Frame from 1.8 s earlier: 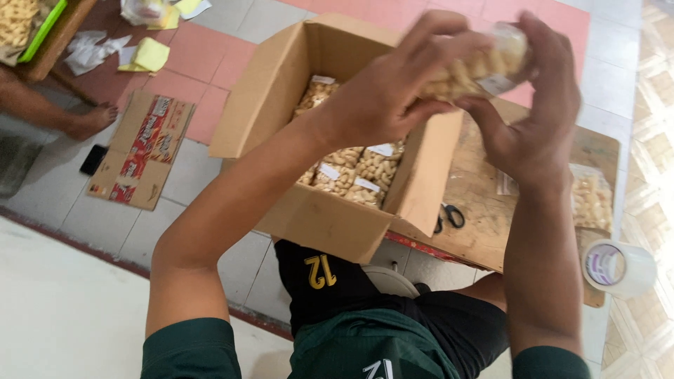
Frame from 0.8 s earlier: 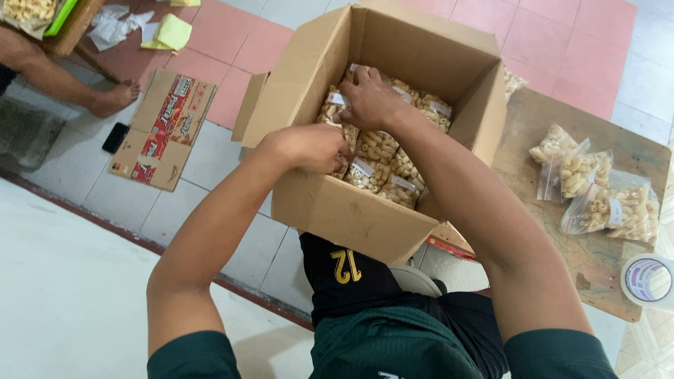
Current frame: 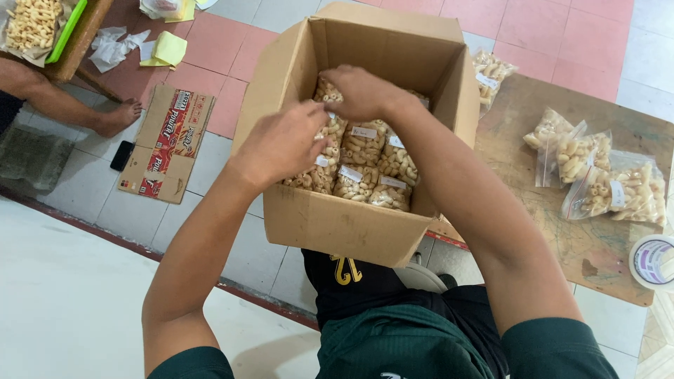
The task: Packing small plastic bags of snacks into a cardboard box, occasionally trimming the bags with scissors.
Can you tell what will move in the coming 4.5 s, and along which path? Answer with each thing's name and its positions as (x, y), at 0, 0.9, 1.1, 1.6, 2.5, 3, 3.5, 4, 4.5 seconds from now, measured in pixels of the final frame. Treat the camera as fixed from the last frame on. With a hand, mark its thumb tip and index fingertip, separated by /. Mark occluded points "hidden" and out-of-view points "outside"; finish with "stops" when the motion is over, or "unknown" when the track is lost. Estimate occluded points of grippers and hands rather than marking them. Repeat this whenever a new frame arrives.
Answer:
clear labelled bag of snacks: (490, 78) (490, 78) (490, 78) (490, 78) (521, 180) (531, 187) (528, 197) (535, 192) (527, 181)
left hand: (329, 142)/(323, 124) (380, 141)/(387, 89) (462, 169)/(483, 138) (473, 167)/(468, 157) (533, 162)/(534, 162) (541, 172)/(547, 170) (547, 167)/(562, 157) (562, 169)/(557, 169) (559, 152)/(545, 159)
right hand: (322, 106)/(319, 73) (555, 79)/(530, 73) (480, 128)/(482, 111) (478, 127)/(480, 129) (564, 173)/(583, 163) (557, 186)/(616, 172) (568, 186)/(609, 181) (586, 190)/(612, 195) (556, 216)/(581, 204)

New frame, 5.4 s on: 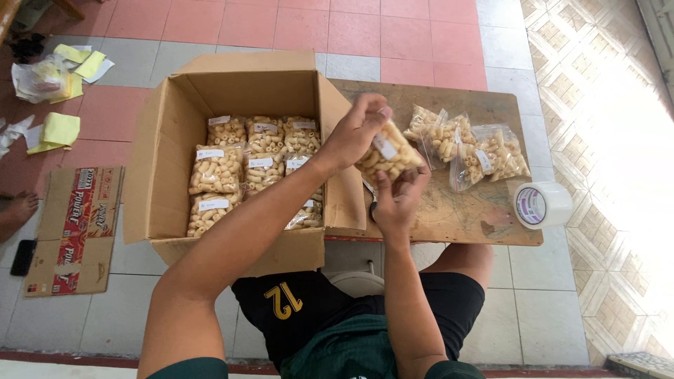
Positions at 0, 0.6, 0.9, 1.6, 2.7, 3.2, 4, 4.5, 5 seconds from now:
clear labelled bag of snacks: (388, 154) (416, 141) (422, 129) (216, 97) (210, 117) (216, 131) (215, 133) (216, 131) (215, 126)
left hand: (392, 116)/(388, 106) (404, 155)/(407, 107) (401, 136)/(403, 98) (210, 178)/(210, 154) (218, 175)/(222, 163) (218, 172)/(217, 165) (245, 205)/(221, 156) (241, 204)/(220, 155) (242, 177)/(221, 138)
right hand: (380, 172)/(417, 154) (413, 166)/(431, 151) (423, 150)/(442, 132) (236, 109)/(219, 64) (233, 117)/(228, 96) (233, 135)/(237, 126) (235, 140)/(231, 118) (242, 142)/(245, 142) (252, 123)/(251, 127)

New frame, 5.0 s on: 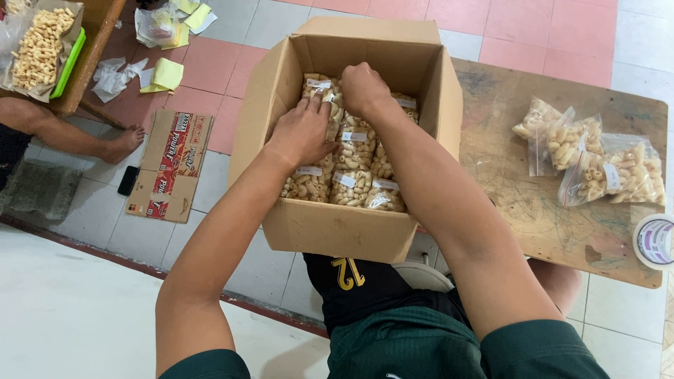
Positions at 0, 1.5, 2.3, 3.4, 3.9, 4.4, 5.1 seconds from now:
clear labelled bag of snacks: (597, 178) (597, 178) (597, 178) (566, 193) (543, 185) (538, 193) (522, 188)
left hand: (339, 148)/(326, 105) (479, 158)/(490, 125) (512, 189)/(510, 177) (576, 188)/(594, 131) (572, 171)/(567, 165) (585, 171)/(581, 166) (580, 165)/(579, 167)
right hand: (357, 94)/(354, 98) outside (555, 205)/(575, 192) (610, 203)/(635, 191) (571, 195)/(633, 182) (578, 194)/(594, 195) (586, 198)/(585, 195)

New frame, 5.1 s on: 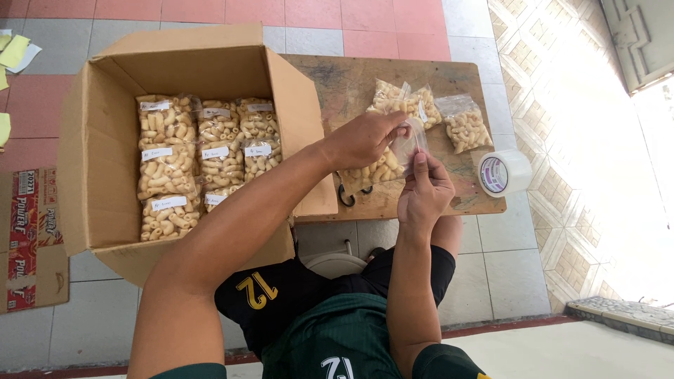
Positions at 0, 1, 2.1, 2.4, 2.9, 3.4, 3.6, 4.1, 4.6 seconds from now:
clear labelled bag of snacks: (382, 161) (386, 159) (385, 163) (398, 163) (401, 158) (391, 141) (394, 142) (422, 149) (402, 148)
left hand: (402, 131)/(404, 133) (404, 134)/(408, 130) (409, 123)/(404, 133) (414, 149)/(409, 131) (406, 157)/(401, 140) (396, 135)/(386, 121) (404, 127)/(391, 124) (409, 124)/(407, 118) (397, 156)/(405, 133)
right hand: (421, 157)/(420, 155) (400, 157)/(410, 152) (396, 160)/(408, 151) (421, 155)/(429, 153) (426, 157)/(431, 147) (347, 167)/(400, 128) (370, 160)/(415, 131) (430, 163)/(432, 138) (403, 162)/(486, 135)

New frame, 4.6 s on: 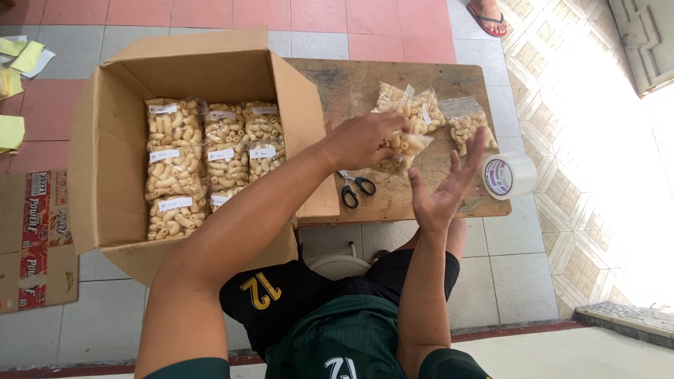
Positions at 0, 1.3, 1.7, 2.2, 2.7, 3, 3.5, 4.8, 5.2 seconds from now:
clear labelled bag of snacks: (402, 149) (400, 127) (317, 74) (159, 116) (236, 124) (226, 124) (249, 118) (256, 127) (256, 123)
left hand: (398, 158)/(407, 134) (405, 130)/(406, 85) (345, 71)/(333, 8) (193, 102)/(166, 73) (255, 109)/(231, 87) (214, 129)/(202, 119) (198, 151)/(194, 124) (192, 133)/(187, 115) (271, 111)/(255, 95)
right hand: (404, 164)/(487, 136) (413, 143)/(458, 129) (361, 94)/(414, 57) (315, 97)/(336, 58) (264, 132)/(263, 90) (238, 135)/(223, 106) (252, 127)/(246, 122) (224, 131)/(198, 86) (356, 35)/(360, 23)

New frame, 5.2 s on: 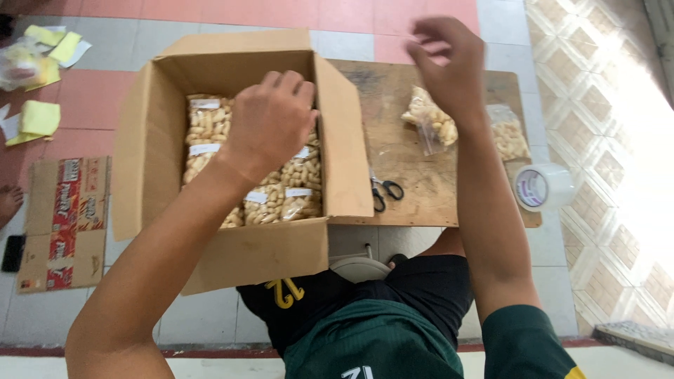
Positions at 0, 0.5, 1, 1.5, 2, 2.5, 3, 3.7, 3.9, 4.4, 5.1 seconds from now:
clear labelled bag of snacks: (440, 128) (440, 128) (440, 128) (445, 140) (425, 156) (421, 164) (420, 172) (411, 171) (417, 172) (420, 171) (402, 152)
left hand: (317, 113)/(303, 97) (422, 145)/(420, 131) (409, 149)/(407, 136) (407, 137)/(415, 118) (424, 133)/(424, 136) (422, 149)/(428, 152) (444, 146)/(439, 131) (433, 146)/(430, 150) (441, 147)/(435, 145) (432, 161)/(425, 154) (418, 126)/(410, 124)
right hand: (408, 41)/(413, 28) (422, 149)/(454, 142) (444, 155)/(465, 147) (454, 160)/(468, 153) (481, 164)/(461, 154) (431, 163)/(437, 162) (450, 159)/(449, 164) (434, 161)/(448, 156) (443, 161)/(456, 158) (457, 161)/(465, 148) (365, 185)/(423, 135)

